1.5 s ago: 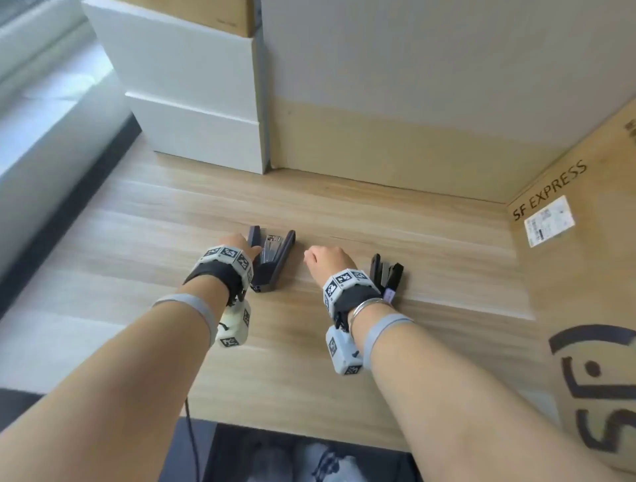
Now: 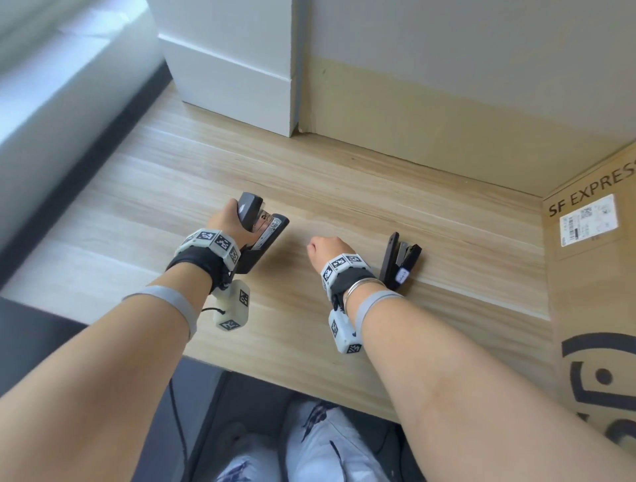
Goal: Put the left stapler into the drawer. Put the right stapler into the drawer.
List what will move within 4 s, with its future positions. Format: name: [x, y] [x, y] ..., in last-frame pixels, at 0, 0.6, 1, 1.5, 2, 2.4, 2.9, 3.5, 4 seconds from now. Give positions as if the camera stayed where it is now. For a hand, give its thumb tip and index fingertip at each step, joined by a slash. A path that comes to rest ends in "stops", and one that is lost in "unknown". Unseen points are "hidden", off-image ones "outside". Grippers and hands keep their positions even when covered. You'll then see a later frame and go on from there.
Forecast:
large gray stapler: [256, 232] [91, 312] [65, 373] [127, 372] [138, 371] [141, 370] [140, 376] stops
small black stapler: [399, 262] [399, 262] [399, 262] [399, 262] [399, 262] [399, 262] [399, 262] [394, 244] [385, 248]
left hand: [263, 231]/[241, 219] [77, 327]/[52, 313] [43, 399]/[18, 393] [110, 394]/[96, 385] [125, 390]/[110, 380] [127, 392]/[109, 374] [112, 354]/[113, 347] [246, 268]/[244, 261] [260, 258]/[261, 257]
right hand: [315, 241]/[315, 249] [224, 279]/[227, 267] [191, 289]/[189, 265] [189, 288]/[185, 258] [188, 290]/[186, 259] [187, 290]/[186, 259] [207, 289]/[210, 265] [388, 265]/[396, 249] [376, 263]/[415, 235]

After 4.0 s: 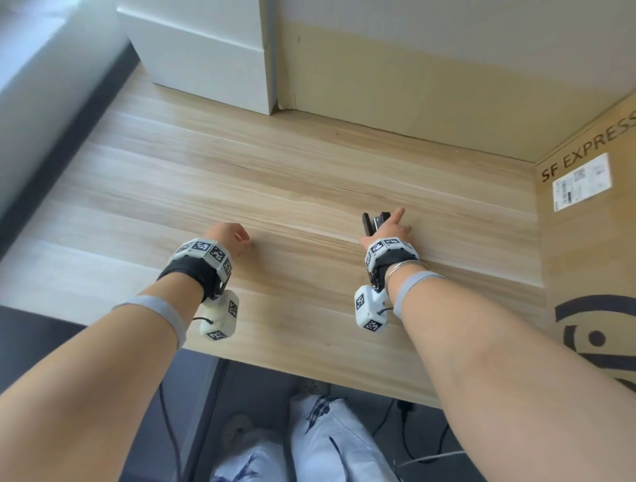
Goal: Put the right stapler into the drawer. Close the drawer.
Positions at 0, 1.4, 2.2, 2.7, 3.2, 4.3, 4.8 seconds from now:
small black stapler: [375, 225] [97, 397] [147, 393] [129, 407] [23, 464] [23, 464] hidden
gray drawer with wooden front: [179, 419] [179, 419] [179, 419] [179, 419] [179, 419] [162, 389] [174, 352]
left hand: [246, 243]/[247, 242] [62, 402]/[77, 395] [94, 403]/[107, 398] [88, 413]/[101, 407] [32, 464]/[50, 454] outside [115, 384]/[100, 398]
right hand: [365, 240]/[404, 209] [114, 400]/[139, 370] [151, 390]/[180, 377] [164, 375]/[183, 365] [118, 340]/[113, 347] [191, 290]/[181, 260] [190, 291]/[181, 261]

